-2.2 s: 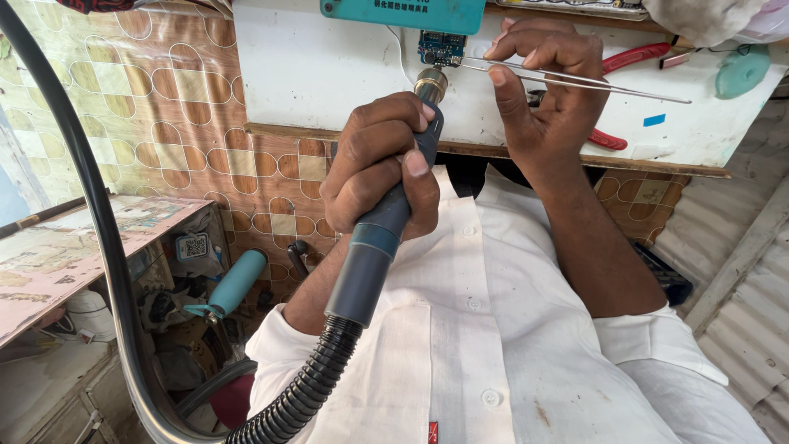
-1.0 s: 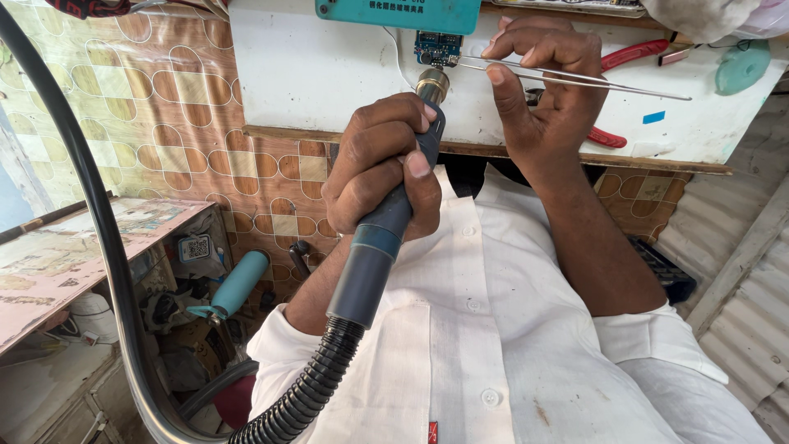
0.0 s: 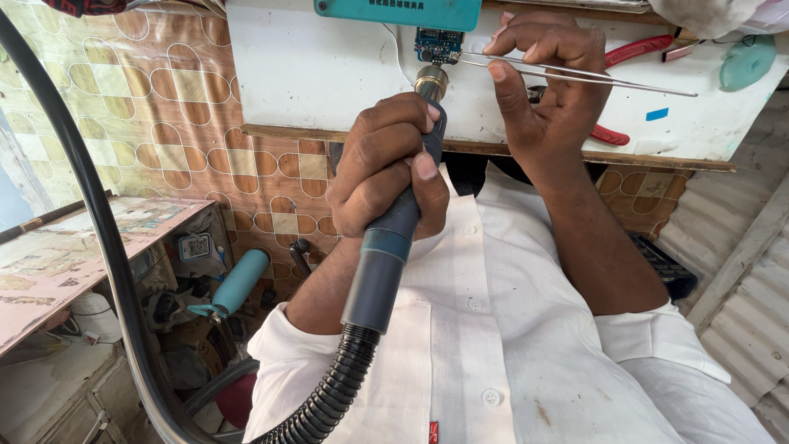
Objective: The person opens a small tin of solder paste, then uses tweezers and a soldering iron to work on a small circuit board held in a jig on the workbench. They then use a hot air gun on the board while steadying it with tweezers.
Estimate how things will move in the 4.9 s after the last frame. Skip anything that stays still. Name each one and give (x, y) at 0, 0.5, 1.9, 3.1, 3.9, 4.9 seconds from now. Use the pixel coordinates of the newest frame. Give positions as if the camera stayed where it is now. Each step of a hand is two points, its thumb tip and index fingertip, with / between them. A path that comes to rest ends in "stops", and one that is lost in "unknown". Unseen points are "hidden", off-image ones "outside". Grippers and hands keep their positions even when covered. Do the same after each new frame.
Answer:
long metal tweezers: (577, 75) (576, 79) (547, 84) (551, 78) (557, 75) (550, 72)
left hand: (428, 150)/(408, 173) (429, 153)/(409, 174) (419, 164)/(399, 184) (422, 163)/(401, 181) (420, 155)/(400, 174) (422, 153)/(401, 175)
right hand: (489, 66)/(531, 54) (490, 70)/(530, 57) (467, 76)/(504, 65) (472, 73)/(508, 63) (475, 66)/(513, 55) (466, 71)/(501, 55)

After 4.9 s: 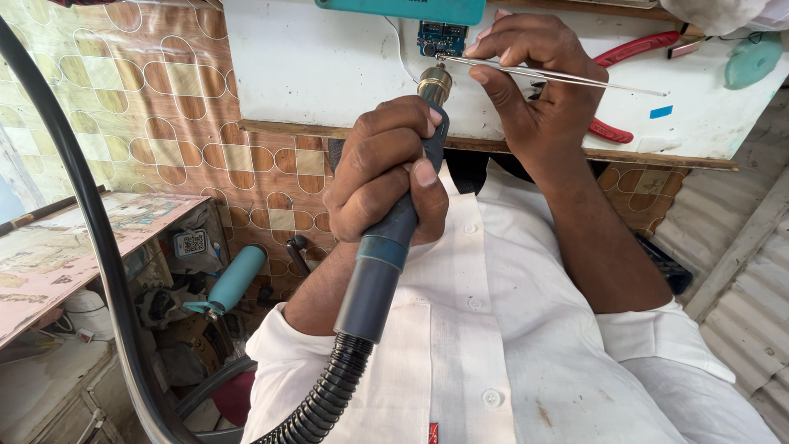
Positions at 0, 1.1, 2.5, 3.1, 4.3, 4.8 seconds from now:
left hand: (430, 157)/(409, 178) (431, 163)/(413, 182) (429, 169)/(411, 186) stops

